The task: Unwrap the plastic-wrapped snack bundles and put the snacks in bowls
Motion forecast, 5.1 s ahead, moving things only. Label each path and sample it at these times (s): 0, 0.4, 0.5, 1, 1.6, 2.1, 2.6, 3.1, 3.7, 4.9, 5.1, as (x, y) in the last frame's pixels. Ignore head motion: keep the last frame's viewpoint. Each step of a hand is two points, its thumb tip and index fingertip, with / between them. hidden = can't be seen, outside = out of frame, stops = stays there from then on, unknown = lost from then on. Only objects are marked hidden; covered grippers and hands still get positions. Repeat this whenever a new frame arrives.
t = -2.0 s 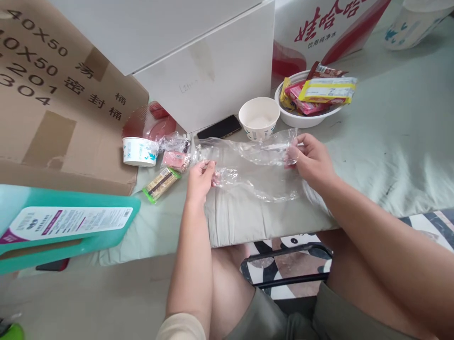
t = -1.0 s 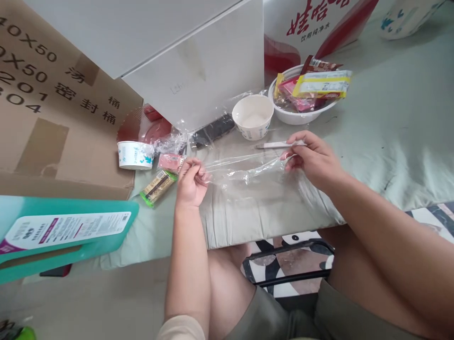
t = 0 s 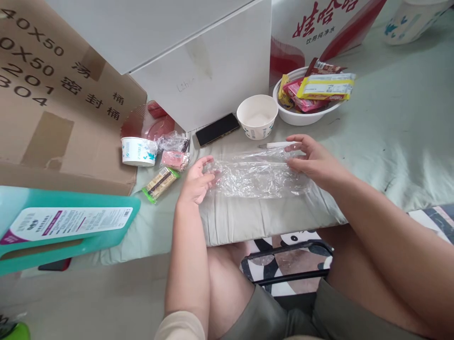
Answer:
clear plastic wrap sheet: (255, 177) (258, 201) (261, 203) (266, 182) (259, 179) (265, 188) (261, 185) (256, 182) (252, 178) (256, 180) (257, 181)
left hand: (217, 175)/(212, 159) (224, 186)/(225, 160) (230, 188)/(233, 161) (234, 163)/(241, 161) (247, 169)/(243, 169) (247, 175)/(238, 159) (235, 165)/(231, 157) (241, 174)/(226, 147) (218, 167)/(220, 152) (239, 172)/(238, 168) (233, 167)/(236, 174)
right hand: (286, 164)/(285, 143) (298, 148)/(297, 142) (282, 159)/(278, 151) (270, 170)/(266, 165) (270, 168)/(269, 163) (269, 166)/(273, 167) (272, 166)/(275, 149) (270, 171)/(272, 146) (262, 185)/(258, 175) (266, 166)/(264, 166) (274, 171)/(269, 169)

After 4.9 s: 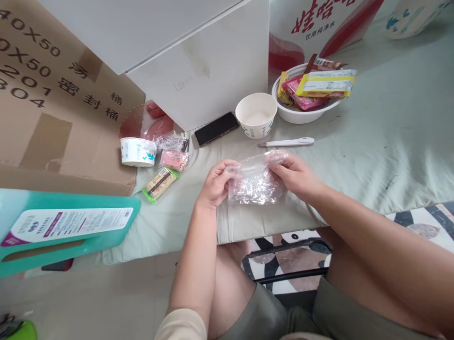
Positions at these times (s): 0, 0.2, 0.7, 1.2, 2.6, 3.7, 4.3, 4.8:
clear plastic wrap sheet: (255, 179) (257, 181) (263, 191) (255, 173) hidden (256, 116) stops
clear plastic wrap sheet: (160, 184) (160, 184) (160, 184) (160, 184) hidden (160, 182) (181, 191) (240, 171)
green-edged snack packets: (160, 184) (160, 184) (160, 184) (160, 184) hidden (158, 184) (181, 193) (238, 172)
left hand: (238, 172)/(238, 168) (232, 167)/(235, 174) (250, 185)/(245, 157) (255, 173)/(253, 169) (257, 122)/(264, 113) (180, 184)/(162, 172) (191, 184)/(188, 183) (225, 159)/(238, 160)
right hand: (265, 165)/(263, 166) (273, 171)/(268, 169) (260, 187)/(261, 180) (260, 176)/(253, 167) (258, 170)/(250, 155) (247, 191)/(243, 184) (247, 193)/(243, 187) (285, 157)/(283, 145)

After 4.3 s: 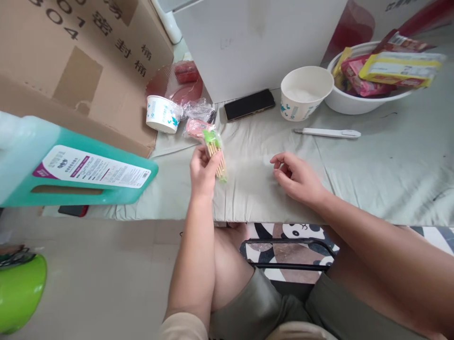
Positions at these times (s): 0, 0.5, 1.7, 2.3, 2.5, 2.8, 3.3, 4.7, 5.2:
clear plastic wrap sheet: (216, 154) (284, 144) (291, 144) (292, 143) (292, 140) (293, 139) (289, 135) (252, 127) (283, 150)
green-edged snack packets: (216, 156) (281, 146) (290, 151) (292, 148) (292, 144) (293, 142) (288, 137) (252, 129) (280, 150)
white utility knife: (328, 132) (320, 130) (297, 158) (302, 152) (301, 151) (304, 143) (297, 143) (283, 160) (312, 141)
left hand: (221, 152)/(215, 152) (265, 130)/(273, 137) (284, 142)/(271, 133) (288, 145)/(271, 142) (296, 155)/(276, 145) (294, 156)/(281, 157) (291, 147)/(273, 153) (248, 131)/(229, 139) (269, 149)/(257, 128)
right hand: (277, 173)/(272, 167) (323, 145)/(323, 132) (293, 164)/(293, 167) (294, 158)/(298, 164) (294, 157)/(300, 163) (293, 152)/(305, 156) (299, 151)/(300, 166) (284, 166)/(294, 181) (319, 148)/(309, 137)

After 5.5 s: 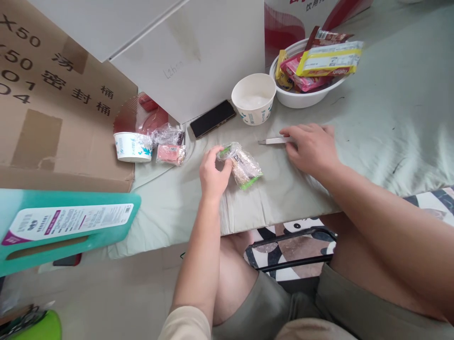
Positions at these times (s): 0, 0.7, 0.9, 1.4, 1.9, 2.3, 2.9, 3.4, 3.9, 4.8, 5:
clear plastic wrap sheet: (241, 165) (241, 163) (243, 157) (246, 156) (243, 163) (242, 181) (243, 185) (242, 163) (259, 177) (247, 180) (248, 180)
green-edged snack packets: (240, 166) (249, 165) (249, 156) (249, 158) (247, 160) (248, 169) (247, 170) (244, 153) (259, 147) (254, 153) (257, 155)
white utility knife: (280, 141) (293, 137) stops
left hand: (228, 161)/(226, 153) (202, 160)/(204, 162) (199, 160)/(200, 166) (217, 156)/(205, 147) (200, 154)/(193, 153) (214, 172)/(216, 160) (215, 176)/(215, 165) (220, 152)/(215, 154) (234, 147)/(229, 151) (245, 151)/(240, 148) (247, 154)/(245, 150)
right hand: (290, 141)/(280, 136) (272, 151)/(268, 155) (296, 137)/(285, 136) (273, 155)/(267, 146) (273, 187)/(270, 193) (263, 191)/(264, 199) (260, 179)/(247, 160) (255, 163)/(249, 148) (262, 155)/(262, 150) (245, 162)/(245, 165) (249, 161)/(249, 149)

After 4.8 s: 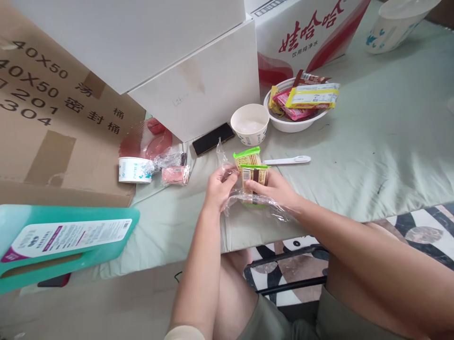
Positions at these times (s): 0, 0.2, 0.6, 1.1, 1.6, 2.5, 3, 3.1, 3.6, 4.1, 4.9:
clear plastic wrap sheet: (245, 198) (246, 198) (249, 185) (250, 184) (247, 185) (231, 190) (240, 185) (243, 183) (244, 182) (248, 186) (238, 171)
green-edged snack packets: (252, 173) (254, 174) (330, 123) (313, 67) (279, 103) stops
left hand: (243, 171)/(239, 168) (245, 174)/(243, 170) (238, 171)/(237, 170) (236, 168)/(237, 168) (233, 167)/(234, 168) (200, 183)/(199, 184) (208, 180)/(208, 181) (208, 178)/(208, 180) (237, 205)/(235, 192) (212, 193)/(212, 194) (202, 167)/(202, 171)
right hand: (243, 182)/(244, 184) (247, 181)/(247, 170) (309, 127)/(322, 120) (294, 74)/(314, 55) (275, 87)/(284, 69) (264, 187)/(253, 178) (251, 213)/(244, 192) (247, 242)/(235, 212) (259, 191)/(253, 196) (280, 168)/(266, 168) (270, 175)/(270, 182)

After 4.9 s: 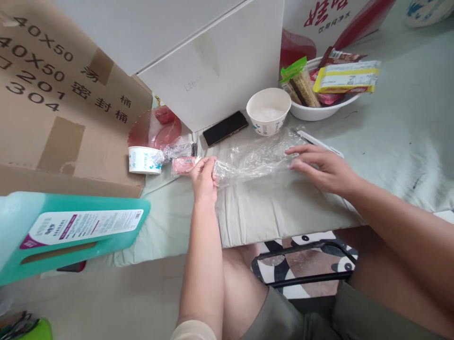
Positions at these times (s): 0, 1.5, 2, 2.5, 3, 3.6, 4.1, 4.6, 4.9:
clear plastic wrap sheet: (255, 161) (266, 162) (265, 168) (262, 192) (257, 189) (271, 155) (263, 167) (265, 169) (265, 165)
left hand: (216, 156)/(215, 160) (228, 163)/(229, 153) (249, 184)/(251, 165) (237, 176)/(243, 169) (254, 175)/(258, 169) (268, 177)/(265, 170) (247, 173)/(243, 172) (255, 168)/(251, 172) (268, 190)/(259, 180)
right hand: (292, 165)/(290, 173) (304, 161)/(293, 139) (282, 170)/(279, 153) (290, 177)/(283, 176) (273, 196)/(267, 201) (287, 166)/(280, 149) (281, 163)/(281, 166) (285, 162)/(283, 149) (285, 156)/(284, 148)

